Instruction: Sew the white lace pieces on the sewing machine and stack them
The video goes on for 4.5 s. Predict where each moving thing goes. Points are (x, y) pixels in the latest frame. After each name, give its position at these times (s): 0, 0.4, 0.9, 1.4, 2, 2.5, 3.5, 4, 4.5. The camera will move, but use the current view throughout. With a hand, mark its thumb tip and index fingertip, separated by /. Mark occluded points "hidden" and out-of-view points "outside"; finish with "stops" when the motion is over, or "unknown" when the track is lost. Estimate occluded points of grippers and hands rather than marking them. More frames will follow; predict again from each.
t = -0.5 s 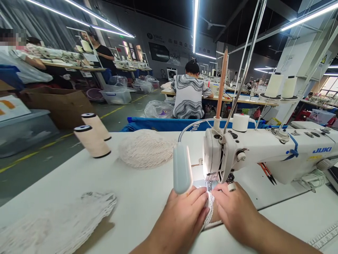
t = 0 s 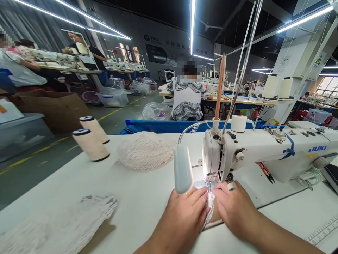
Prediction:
white lace piece: (210, 207) (210, 206) (205, 197) (206, 195) (204, 197) (207, 197) (204, 192) (202, 188) (200, 182)
left hand: (203, 201)/(208, 204) (202, 200)/(208, 206) (197, 213)/(200, 230) (195, 195)/(205, 203) (209, 198)/(207, 205) (200, 208)/(209, 214) (201, 209)/(209, 216) (199, 205)/(209, 211) unknown
right hand: (222, 201)/(215, 202) (222, 200)/(214, 201) (214, 211)/(212, 208) (216, 193)/(213, 201) (214, 192)/(220, 204) (215, 210)/(219, 220) (220, 210)/(217, 217) (220, 207)/(216, 214) (219, 203)/(213, 207)

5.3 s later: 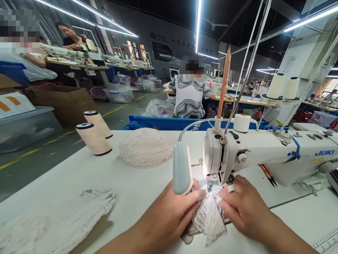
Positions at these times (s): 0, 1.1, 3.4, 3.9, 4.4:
white lace piece: (209, 211) (213, 200) (222, 191) stops
left hand: (194, 199)/(203, 202) (200, 210)/(205, 221) (204, 206)/(202, 202) (207, 203)/(198, 204) (202, 202)/(199, 205)
right hand: (222, 204)/(223, 209) (224, 212)/(218, 219) unknown

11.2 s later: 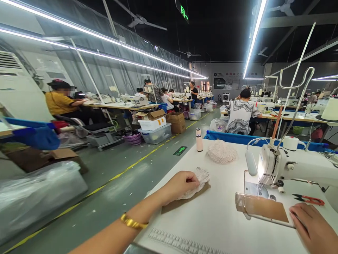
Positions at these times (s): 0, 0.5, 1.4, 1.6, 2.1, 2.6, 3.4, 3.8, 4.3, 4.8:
white lace piece: (193, 183) (246, 223) (263, 222) (264, 222) (264, 220) (263, 216) (264, 217) (263, 216) (261, 195) (261, 191)
left hand: (204, 184)/(197, 190) (240, 209)/(233, 208) (259, 202)/(251, 208) (262, 201)/(254, 210) (255, 194)/(259, 204) (256, 196)/(260, 200) (256, 196)/(260, 200) (254, 196)/(259, 200) (250, 198)/(255, 209) unknown
right hand: (290, 216)/(288, 213) (261, 219)/(254, 210) (258, 206)/(259, 202) (261, 203)/(264, 205) (263, 200)/(261, 196) (268, 200)/(263, 201) (269, 200)/(264, 199) (268, 200)/(264, 199) (266, 209)/(267, 214) (268, 188)/(266, 195)

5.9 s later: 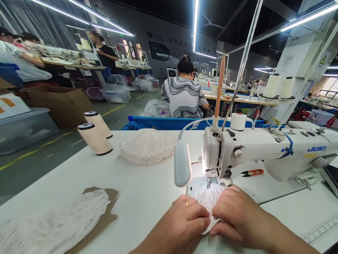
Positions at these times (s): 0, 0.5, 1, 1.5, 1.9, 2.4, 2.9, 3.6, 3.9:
white lace piece: (210, 202) (209, 196) (209, 192) (208, 191) (206, 186) (205, 185) (203, 180) (201, 182) (202, 204)
left hand: (206, 219)/(207, 232) (207, 213)/(212, 222) (205, 202)/(210, 212) (199, 212)/(210, 221) (198, 201)/(207, 209) (196, 205)/(208, 207) (199, 194)/(209, 197) (197, 198)/(198, 191) (201, 213)/(201, 220)
right hand: (205, 235)/(219, 225) (209, 221)/(223, 219) (214, 205)/(216, 206) (220, 211)/(218, 219) (218, 208)/(213, 211) (220, 203)/(216, 208) (220, 197)/(213, 198) (219, 195)/(211, 193) (216, 213)/(207, 217)

